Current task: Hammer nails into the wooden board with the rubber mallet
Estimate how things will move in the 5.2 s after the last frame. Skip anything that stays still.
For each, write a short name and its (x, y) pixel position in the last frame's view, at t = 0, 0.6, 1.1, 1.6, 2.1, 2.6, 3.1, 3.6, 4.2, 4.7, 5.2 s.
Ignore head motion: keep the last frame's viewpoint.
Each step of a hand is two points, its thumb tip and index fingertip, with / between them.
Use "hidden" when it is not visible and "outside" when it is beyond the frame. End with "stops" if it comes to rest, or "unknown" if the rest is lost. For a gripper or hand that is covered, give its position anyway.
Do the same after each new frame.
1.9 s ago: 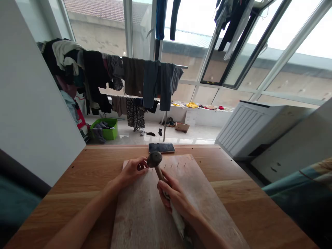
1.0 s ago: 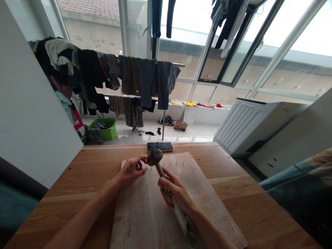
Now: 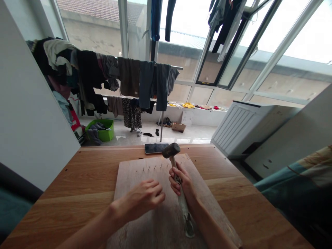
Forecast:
rubber mallet with white handle: (179, 185) (174, 187) (156, 191) (153, 195) (186, 203) (169, 204) (169, 204) (169, 204) (169, 204) (169, 204) (185, 192)
pale wooden board: (161, 199) (161, 199) (161, 199) (161, 199) (161, 199) (161, 199) (197, 193) (212, 190) (174, 190) (169, 186) (168, 187)
left hand: (159, 196)/(159, 200) (136, 170)/(139, 169) (135, 170)/(138, 161) (134, 171)/(138, 163) (137, 171)/(137, 163) (115, 202)/(119, 189) (161, 234)/(167, 213) (195, 239)/(203, 216) unknown
right hand: (173, 168)/(174, 171) (166, 171)/(167, 172) (147, 179)/(145, 166) (142, 183)/(140, 170) (183, 192)/(175, 189) (198, 219)/(193, 208) (247, 214)/(233, 199) (277, 216)/(259, 204) (239, 231)/(237, 212) (170, 216)/(167, 196) (184, 200)/(179, 197)

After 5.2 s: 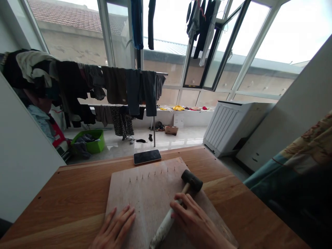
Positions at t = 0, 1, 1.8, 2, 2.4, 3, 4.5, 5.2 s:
rubber mallet with white handle: (176, 204) (183, 201) stops
pale wooden board: (158, 201) (154, 207) (154, 207) (154, 207) (154, 207) (154, 207) (154, 207) (96, 231)
left hand: (132, 248)/(138, 216) (129, 181)/(138, 174) (137, 174)/(143, 174) (139, 176)/(146, 176) (145, 173)/(147, 176) (149, 177)/(151, 179) unknown
right hand: (175, 214)/(170, 211) (168, 166)/(165, 163) (166, 166)/(161, 165) (162, 170)/(159, 172) (156, 171)/(156, 176) (156, 176)/(154, 179) outside/(187, 219) outside/(146, 238)

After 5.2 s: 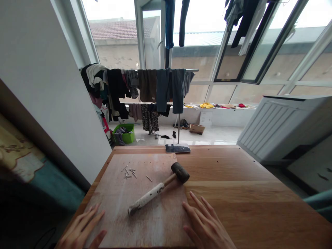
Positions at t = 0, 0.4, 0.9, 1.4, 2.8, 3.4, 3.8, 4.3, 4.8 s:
rubber mallet with white handle: (160, 187) (160, 187) (160, 187) (224, 194) (234, 186) (234, 187) (234, 187) (237, 186) (236, 184)
pale wooden board: (141, 192) (176, 192) (184, 191) stops
left hand: (104, 234)/(107, 212) (147, 243)/(150, 212) (187, 185)/(185, 170) (203, 187)/(208, 176) (204, 162)/(208, 164) (208, 161)/(211, 165) (209, 162)/(211, 164) (207, 162)/(211, 158) (208, 162)/(211, 155)
right hand: (187, 224)/(182, 204) (231, 214)/(224, 199) (218, 193)/(212, 180) (222, 187)/(218, 187) (221, 171)/(218, 163) (223, 174)/(219, 172) (224, 174)/(219, 171) (223, 174)/(219, 170) (225, 168)/(218, 163)

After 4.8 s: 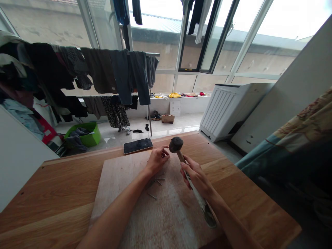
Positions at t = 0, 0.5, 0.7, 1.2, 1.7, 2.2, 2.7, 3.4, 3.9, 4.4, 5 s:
rubber mallet with white handle: (190, 178) (190, 180) (190, 180) (188, 180) (191, 178) (191, 179) (191, 178) (189, 179) (183, 184) (183, 185) (185, 181)
metal nail: hidden hidden hidden hidden hidden (164, 169) (161, 152) (162, 157) (161, 157) (161, 158) hidden
left hand: (169, 157)/(171, 148) (168, 157)/(171, 146) (169, 157)/(170, 147) (169, 157)/(171, 151) (169, 156)/(168, 154) (163, 170)/(163, 171) (161, 154)/(163, 151) (160, 157)/(164, 156) (160, 157)/(163, 150) (159, 158)/(163, 151) (162, 173)/(162, 169)
right hand: (181, 162)/(176, 157) (178, 165)/(174, 160) (178, 165)/(174, 160) (178, 166)/(174, 159) (182, 162)/(179, 163) (182, 163)/(180, 164) (182, 163)/(178, 161) (180, 163)/(176, 157) (174, 168)/(168, 160) (173, 169)/(167, 160) (176, 165)/(171, 160)

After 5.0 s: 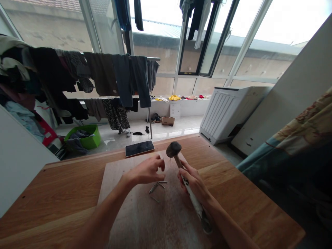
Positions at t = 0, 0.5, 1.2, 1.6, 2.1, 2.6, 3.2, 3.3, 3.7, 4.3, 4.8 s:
rubber mallet with white handle: (187, 185) (187, 185) (186, 185) (180, 184) (176, 190) (180, 186) (180, 186) (180, 185) (180, 185) (175, 191) (169, 194)
metal nail: hidden (165, 171) (156, 160) (156, 160) (155, 162) (155, 162) (155, 163) (155, 163) (155, 163) (155, 163) hidden
left hand: (164, 176)/(164, 172) (162, 173)/(165, 173) (156, 160)/(157, 160) (156, 161)/(158, 159) (155, 162)/(158, 155) (159, 182)/(159, 176) (149, 163)/(149, 163) (147, 160)/(147, 161) (146, 165)/(147, 167) (150, 164)/(150, 165) (149, 165)/(149, 167)
right hand: (178, 168)/(173, 163) (178, 168)/(173, 162) (178, 168)/(173, 163) (168, 166)/(165, 164) (164, 174)/(161, 165) (171, 169)/(167, 162) (172, 168)/(170, 167) (172, 168)/(169, 168) (172, 168)/(170, 170) (166, 174)/(162, 167) (160, 180)/(154, 170)

